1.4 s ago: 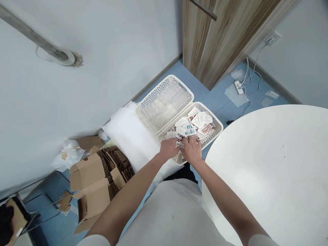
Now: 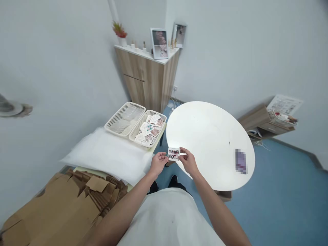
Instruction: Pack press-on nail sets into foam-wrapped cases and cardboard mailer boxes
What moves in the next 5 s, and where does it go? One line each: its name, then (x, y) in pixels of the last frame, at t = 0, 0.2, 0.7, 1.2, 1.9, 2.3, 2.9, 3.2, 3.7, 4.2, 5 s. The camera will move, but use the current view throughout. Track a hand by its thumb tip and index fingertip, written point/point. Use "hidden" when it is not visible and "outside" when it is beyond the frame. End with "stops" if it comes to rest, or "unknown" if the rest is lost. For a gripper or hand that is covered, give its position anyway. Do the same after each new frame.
white card of dark press-on nails: (174, 154) (189, 157) (212, 159) (214, 160) (206, 157) (190, 151) (175, 146) (175, 144) (175, 140) (175, 136) (175, 136)
left hand: (169, 158)/(167, 155) (185, 161)/(183, 158) (209, 161)/(207, 162) (213, 155)/(211, 157) (201, 163)/(200, 150) (185, 156)/(187, 145) (171, 151)/(173, 142) (170, 151)/(173, 143) (170, 149)/(172, 143) (170, 145)/(172, 139) (170, 146)/(172, 140)
right hand: (180, 157)/(179, 148) (197, 160)/(195, 153) (216, 164)/(216, 160) (219, 158)/(216, 157) (212, 160)/(209, 154) (194, 159)/(194, 147) (177, 152)/(179, 144) (178, 151)/(179, 142) (174, 151)/(174, 144) (173, 147)/(174, 140) (173, 147)/(175, 141)

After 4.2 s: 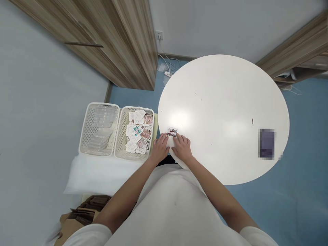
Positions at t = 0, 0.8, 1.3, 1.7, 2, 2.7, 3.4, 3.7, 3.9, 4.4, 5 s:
clear hinged plastic case: hidden hidden hidden hidden hidden hidden hidden (102, 140) (105, 140) (99, 144) (142, 200)
left hand: (168, 147)/(170, 137) (169, 148)/(170, 138) (170, 153)/(170, 143) (174, 174)/(171, 165) (172, 188)/(170, 177) (140, 212)/(138, 198) (105, 169)/(103, 161) (105, 149)/(100, 141) (106, 151)/(104, 140) (105, 157)/(96, 149) (131, 208)/(135, 190)
right hand: (173, 148)/(173, 138) (174, 147)/(174, 138) (181, 156)/(179, 144) (191, 170)/(184, 160) (188, 180)/(180, 174) (151, 196)/(147, 190) (109, 148)/(109, 142) (111, 140)/(102, 133) (112, 141)/(104, 132) (105, 144)/(101, 140) (144, 206)/(140, 189)

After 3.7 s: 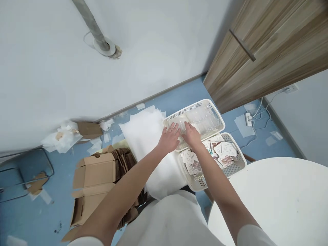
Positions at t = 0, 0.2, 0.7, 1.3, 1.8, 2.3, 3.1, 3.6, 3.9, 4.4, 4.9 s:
clear hinged plastic case: (181, 129) (180, 129) (185, 138) outside outside outside outside outside outside outside outside
left hand: (179, 141)/(181, 130) (174, 140)/(180, 129) (174, 148)/(176, 135) outside/(183, 223) outside outside outside outside outside outside outside
right hand: (183, 135)/(184, 123) (181, 134)/(184, 122) (189, 144)/(188, 135) outside/(199, 242) outside outside outside outside outside outside outside

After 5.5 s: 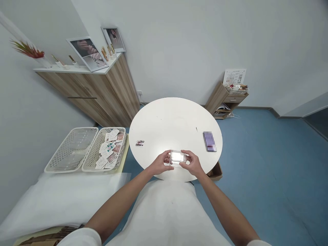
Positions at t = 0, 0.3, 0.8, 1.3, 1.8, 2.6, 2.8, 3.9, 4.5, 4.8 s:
clear hinged plastic case: (177, 158) (179, 156) (177, 157) (177, 160) (178, 157) (178, 146) stops
left hand: (174, 169)/(174, 152) (174, 171)/(174, 153) (174, 168)/(172, 153) (173, 172)/(173, 158) (175, 171)/(173, 163) (177, 160)/(174, 153) (177, 161)/(172, 153) (135, 150)/(137, 143) (138, 149)/(140, 142) (138, 149)/(139, 140)
right hand: (181, 163)/(182, 152) (186, 151)/(183, 153) (181, 166)/(184, 155) (178, 170)/(182, 161) (183, 168)/(183, 162) (183, 158)/(182, 152) (183, 158)/(182, 153) (152, 151)/(152, 146) (145, 150)/(145, 142) (145, 150)/(144, 144)

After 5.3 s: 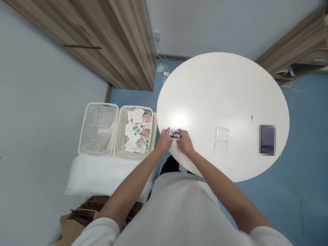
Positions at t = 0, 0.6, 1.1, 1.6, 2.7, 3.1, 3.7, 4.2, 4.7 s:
white card of dark press-on nails: (175, 135) (212, 153) (223, 155) (219, 146) (217, 159) (219, 173) (219, 202) (218, 203) (218, 190)
clear hinged plastic case: (221, 141) (221, 141) (221, 141) (221, 141) (219, 154) (222, 168) (221, 197) (222, 198) (219, 192)
left hand: (171, 140)/(171, 128) (206, 159)/(208, 145) (218, 161)/(219, 149) (213, 152)/(215, 140) (214, 156)/(208, 155) (214, 170)/(211, 163) (212, 200)/(209, 185) (210, 198)/(208, 183) (209, 186)/(206, 174)
right hand: (180, 141)/(178, 130) (215, 160)/(217, 145) (226, 161)/(226, 149) (222, 153)/(222, 141) (221, 167)/(220, 152) (223, 181)/(225, 163) (235, 196)/(225, 178) (237, 200)/(230, 184) (241, 202)/(229, 180)

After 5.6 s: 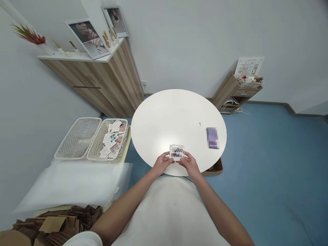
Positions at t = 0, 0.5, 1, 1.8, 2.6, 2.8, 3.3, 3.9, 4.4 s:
white card of dark press-on nails: (177, 153) (181, 155) (182, 155) (182, 155) (177, 154) (172, 154) (150, 147) (142, 137) (141, 134)
clear hinged plastic case: (177, 152) (181, 155) (182, 155) (182, 155) (177, 154) (172, 154) (150, 147) (142, 137) (141, 134)
left hand: (173, 158)/(174, 153) (179, 161)/(177, 156) (181, 161)/(179, 156) (181, 160)/(178, 155) (170, 158)/(167, 154) (169, 158)/(167, 153) (149, 152)/(147, 147) (141, 140)/(139, 136) (141, 141)/(136, 135)
right hand: (182, 158)/(181, 152) (187, 158)/(185, 152) (188, 159)/(186, 153) (188, 158)/(187, 153) (181, 155)/(183, 152) (176, 155)/(178, 153) (152, 151)/(155, 146) (141, 142)/(145, 136) (140, 142)/(148, 133)

